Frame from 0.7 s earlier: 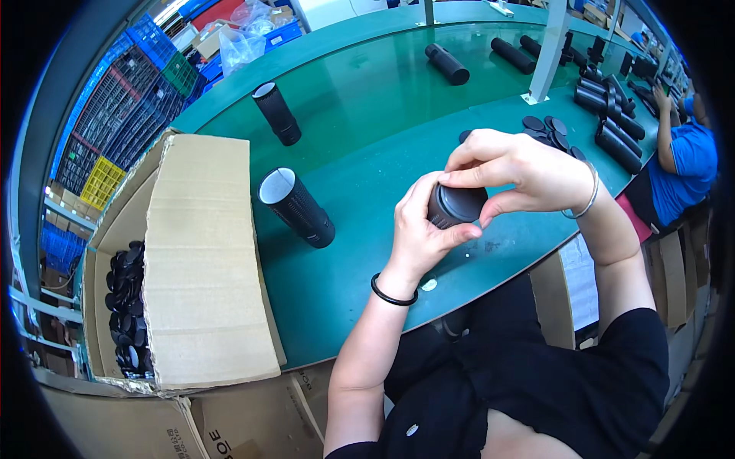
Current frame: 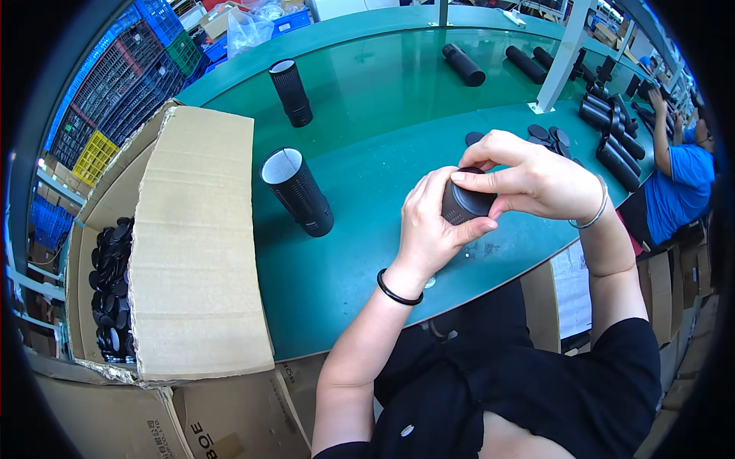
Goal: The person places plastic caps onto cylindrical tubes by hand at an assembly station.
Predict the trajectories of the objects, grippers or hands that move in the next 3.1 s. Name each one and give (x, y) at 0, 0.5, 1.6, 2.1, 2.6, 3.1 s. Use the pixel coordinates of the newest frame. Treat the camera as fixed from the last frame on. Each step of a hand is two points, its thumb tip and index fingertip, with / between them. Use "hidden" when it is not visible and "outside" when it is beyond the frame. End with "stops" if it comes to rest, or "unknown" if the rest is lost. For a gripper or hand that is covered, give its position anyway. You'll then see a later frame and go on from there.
black tube with cap: (467, 197) (443, 194) (450, 48) (475, 44) stops
open black tube with white lining: (291, 93) (291, 93) (291, 93) (327, 62) (405, 74) (459, 186)
left hand: (503, 228)/(464, 174) (469, 197)/(448, 172) (417, 179)/(393, 154) (413, 181)/(394, 157) (416, 176)/(371, 145) (437, 179)/(390, 144)
right hand: (497, 226)/(458, 182) (468, 222)/(435, 184) (436, 95)/(427, 74) (334, 64)/(296, 51) (377, 106)/(369, 85) (473, 124)/(466, 100)

